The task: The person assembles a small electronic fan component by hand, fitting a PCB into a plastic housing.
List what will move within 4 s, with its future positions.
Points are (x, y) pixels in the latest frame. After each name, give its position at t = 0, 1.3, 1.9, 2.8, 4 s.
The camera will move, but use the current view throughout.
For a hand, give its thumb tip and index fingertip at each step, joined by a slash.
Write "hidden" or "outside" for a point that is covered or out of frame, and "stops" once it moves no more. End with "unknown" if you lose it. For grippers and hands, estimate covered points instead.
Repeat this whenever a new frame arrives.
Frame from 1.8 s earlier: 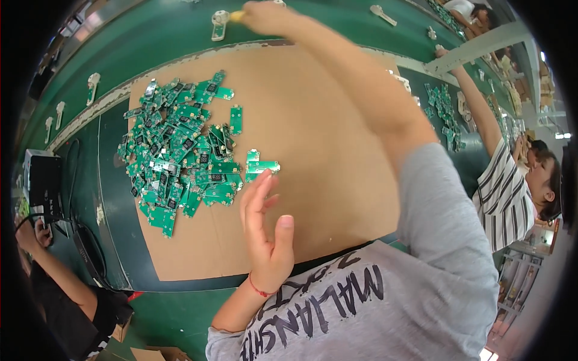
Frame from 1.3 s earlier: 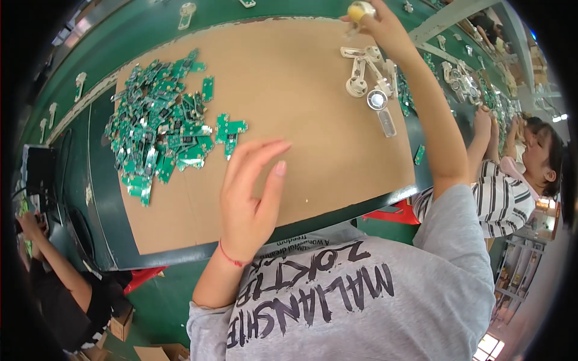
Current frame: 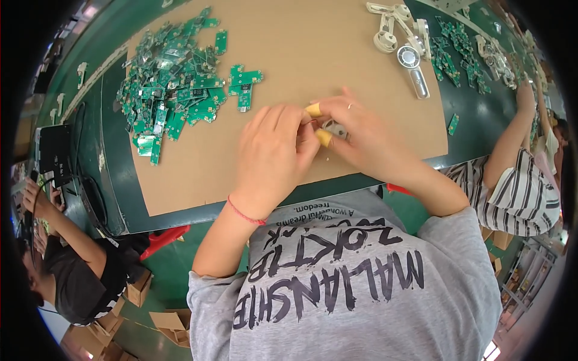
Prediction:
white plastic fan housing: (332, 129) (322, 162) (324, 178) (297, 167) (295, 121)
green circuit board: (245, 97) (288, 126) (291, 149) (274, 137) (319, 136)
left hand: (306, 129)/(299, 123) (287, 132)/(284, 118) (286, 150)/(291, 132) (279, 141)/(276, 125) (296, 131)/(276, 84)
right hand: (328, 129)/(317, 110) (321, 142)/(319, 142) (325, 158)/(330, 147) (306, 149)/(308, 136) (322, 128)/(312, 124)

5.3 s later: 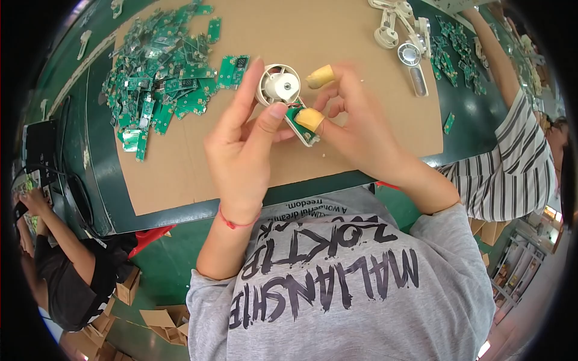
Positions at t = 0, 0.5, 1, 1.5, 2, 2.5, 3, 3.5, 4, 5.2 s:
white plastic fan housing: (287, 101) outside outside outside hidden hidden hidden hidden hidden hidden
green circuit board: (300, 125) outside outside hidden hidden hidden hidden hidden hidden hidden
white plastic fan housing: hidden outside outside (274, 65) (325, 97) (325, 108) (322, 126) (321, 138) (326, 141) (335, 156)
green circuit board: (239, 70) (239, 70) (239, 70) (239, 70) (239, 70) (239, 70) (231, 65) (246, 113) (283, 112) (307, 127)
left hand: (282, 104)/(259, 64) (262, 78)/(206, 51) (273, 93)/(251, 60) (253, 76)/(275, 63) (323, 132)/(311, 83) (326, 140)/(307, 88) (228, 71)/(224, 53) (241, 125)/(242, 112) (283, 113)/(288, 93) (295, 142)/(310, 104)
right hand: (307, 107)/(313, 93) outside outside (324, 65)/(297, 48) (314, 99)/(308, 95) (319, 104)/(307, 101) (312, 114)/(303, 98) (321, 138)/(310, 131) (318, 130)/(311, 126) (333, 137)/(342, 130)

